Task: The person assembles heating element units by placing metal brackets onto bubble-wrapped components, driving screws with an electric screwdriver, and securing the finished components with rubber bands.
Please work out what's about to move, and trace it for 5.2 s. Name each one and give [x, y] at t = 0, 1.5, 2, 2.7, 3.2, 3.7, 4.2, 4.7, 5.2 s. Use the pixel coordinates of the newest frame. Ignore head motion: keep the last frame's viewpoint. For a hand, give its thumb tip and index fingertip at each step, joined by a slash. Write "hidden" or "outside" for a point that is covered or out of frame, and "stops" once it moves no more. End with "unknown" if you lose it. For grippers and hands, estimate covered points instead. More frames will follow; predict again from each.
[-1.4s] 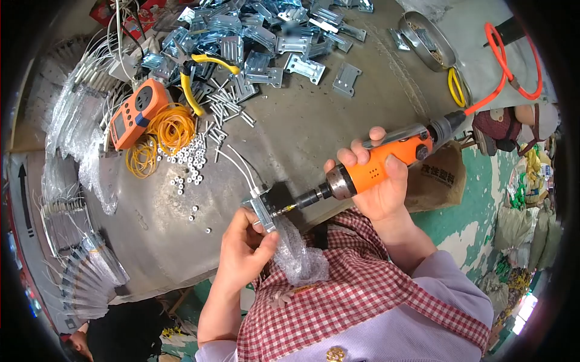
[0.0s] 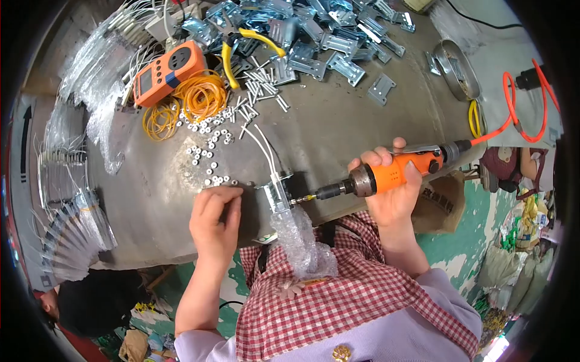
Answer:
orange electric screwdriver: [394, 171] [383, 168] [387, 167] [385, 160] [398, 159] [391, 164] [399, 170] [387, 178] [387, 177]
bubble-wrapped heating element: [295, 231] [295, 230] [295, 229] [295, 228] [287, 227] [287, 228] [280, 170] [266, 171] [266, 171]
left hand: [232, 197]/[233, 192] [269, 217]/[266, 212] [273, 216]/[269, 210] [290, 221]/[271, 217] [281, 226]/[268, 210] [282, 225]/[271, 210] [275, 209]/[271, 177] [232, 201]/[233, 184] [246, 204]/[245, 196]
right hand: [415, 166]/[399, 142] [407, 162]/[389, 140] [402, 163]/[387, 144] [397, 158]/[383, 142] [403, 161]/[390, 136] [393, 168]/[381, 142] [430, 169]/[409, 139] [404, 172]/[389, 147] [401, 171]/[386, 145]

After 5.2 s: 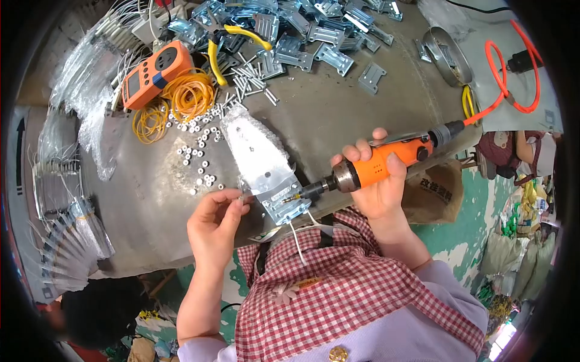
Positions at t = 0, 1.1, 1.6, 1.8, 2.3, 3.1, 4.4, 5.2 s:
orange electric screwdriver: [382, 162] [409, 155] [400, 152] [397, 151] [397, 154] [414, 74] stops
bubble-wrapped heating element: [260, 165] [286, 151] [288, 150] [285, 148] [289, 145] [277, 125] [307, 143] [146, 127]
left hand: [239, 201]/[238, 193] [284, 199]/[284, 189] [287, 198]/[286, 189] [304, 207]/[287, 191] [314, 206]/[286, 196] [263, 150]/[241, 137] [187, 119]/[182, 119] [115, 147]/[119, 123]
right hand: [397, 158]/[379, 132] [428, 150]/[412, 126] [421, 143]/[404, 124] [418, 143]/[399, 122] [414, 146]/[400, 128] [322, 198]/[318, 135] [344, 163]/[340, 136] [193, 120]/[181, 109]

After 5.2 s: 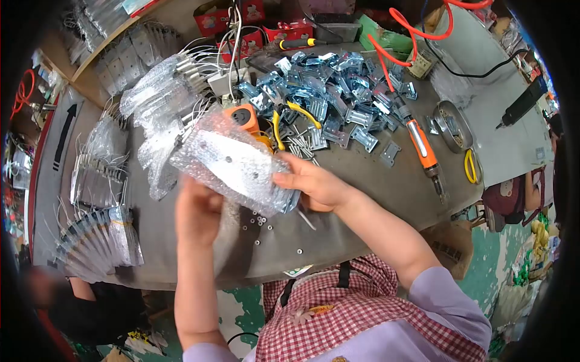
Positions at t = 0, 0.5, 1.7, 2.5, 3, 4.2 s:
bubble-wrapped heating element: [237, 167] [294, 136] [117, 234] [129, 237] stops
bubble-wrapped heating element: hidden hidden hidden [161, 141] [184, 211] [316, 258]
metal bracket: hidden hidden hidden [330, 158] [330, 158] [311, 228]
left hand: [200, 174]/[199, 157] [280, 284]/[318, 267] [124, 231]/[105, 234] [178, 159]/[169, 150] [178, 225]/[175, 214] [314, 240]/[323, 231]
right hand: [275, 172]/[259, 162] [323, 164]/[304, 156] [337, 124]/[330, 118] [345, 130]/[344, 128] [308, 257]/[301, 257] [319, 222]/[320, 214]

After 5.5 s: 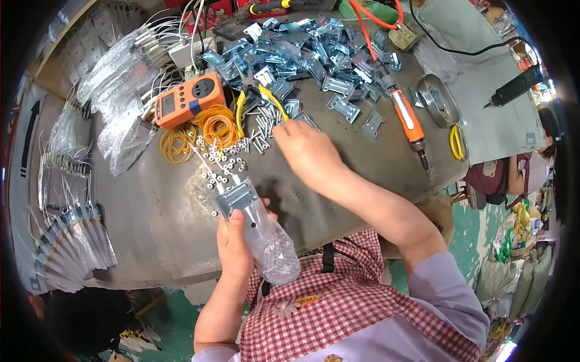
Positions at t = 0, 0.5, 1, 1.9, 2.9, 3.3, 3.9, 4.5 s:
orange electric screwdriver: [408, 118] [408, 118] [408, 118] [408, 118] [408, 118] [404, 120] [388, 185] [392, 191]
bubble-wrapped heating element: [259, 232] [279, 234] [317, 215] [331, 234] [301, 254] [301, 253] [302, 258] [303, 258]
metal bracket: [238, 197] [259, 195] [290, 168] [306, 188] [290, 212] [293, 210] [294, 221] [291, 222]
metal bracket: [306, 121] [306, 121] [306, 121] [296, 200] [285, 214] [288, 212] [290, 222] [287, 222]
left hand: [234, 208]/[252, 198] [259, 206]/[269, 195] [293, 188]/[309, 180] [281, 208]/[283, 193] [293, 222]/[282, 230] [296, 221]/[283, 229] [297, 234]/[285, 238] [296, 234]/[285, 237]
right hand: [283, 147]/[284, 140] [272, 205]/[268, 196] [304, 210]/[301, 174] [334, 228]/[312, 186] [367, 170]/[368, 147] [409, 137]/[419, 112] [399, 181]/[381, 163] [404, 185]/[390, 168]

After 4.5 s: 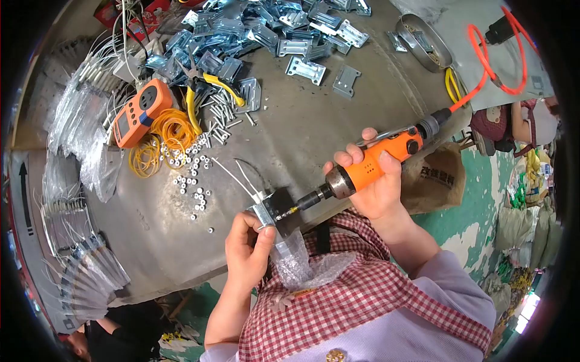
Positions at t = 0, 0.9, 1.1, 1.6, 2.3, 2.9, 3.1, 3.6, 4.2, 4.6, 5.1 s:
orange electric screwdriver: [373, 163] [366, 167] [364, 168] [369, 169] [363, 166] [363, 166] [359, 168] [358, 171] [382, 167] stops
bubble-wrapped heating element: [286, 250] [284, 250] [284, 250] [285, 249] [284, 249] [281, 252] [281, 251] [281, 250] [267, 179] stops
metal bracket: [266, 214] [265, 219] [265, 219] [268, 214] [266, 217] [258, 219] [258, 218] [255, 219] [284, 220] stops
left hand: [270, 227]/[261, 232] [222, 213]/[223, 203] [250, 236]/[249, 227] [258, 233]/[255, 225] [279, 240]/[259, 235] [277, 250]/[256, 241] [276, 249]/[251, 233] [273, 248]/[251, 234] [261, 220]/[263, 214] [207, 178]/[207, 174] [264, 223]/[255, 220]

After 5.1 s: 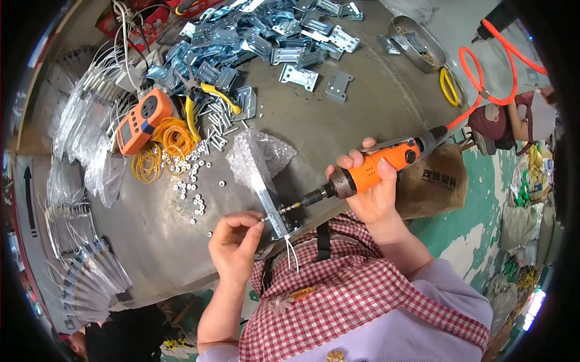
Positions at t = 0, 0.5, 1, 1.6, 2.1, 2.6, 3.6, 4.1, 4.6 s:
orange electric screwdriver: [377, 167] [377, 167] [373, 169] [397, 71] [383, 69] stops
bubble-wrapped heating element: [261, 181] [263, 183] [261, 183] [244, 193] [224, 171] [211, 187] [275, 174] [223, 202] [225, 174]
metal bracket: hidden hidden hidden [254, 233] [266, 223] [270, 235] hidden hidden hidden
left hand: [260, 226]/[251, 223] [280, 231]/[263, 221] [285, 234]/[264, 226] [235, 206]/[196, 182] [211, 200]/[186, 187] [150, 228]/[171, 159] [179, 171]/[174, 171] [221, 198]/[207, 173] [168, 277]/[114, 179]
right hand: [385, 162]/[368, 142] [386, 161]/[367, 142] [382, 165]/[366, 149] [389, 78]/[393, 69] [269, 232]/[265, 184] [278, 243]/[274, 164] [320, 184]/[302, 164] [258, 204]/[237, 188] [277, 190]/[266, 159]

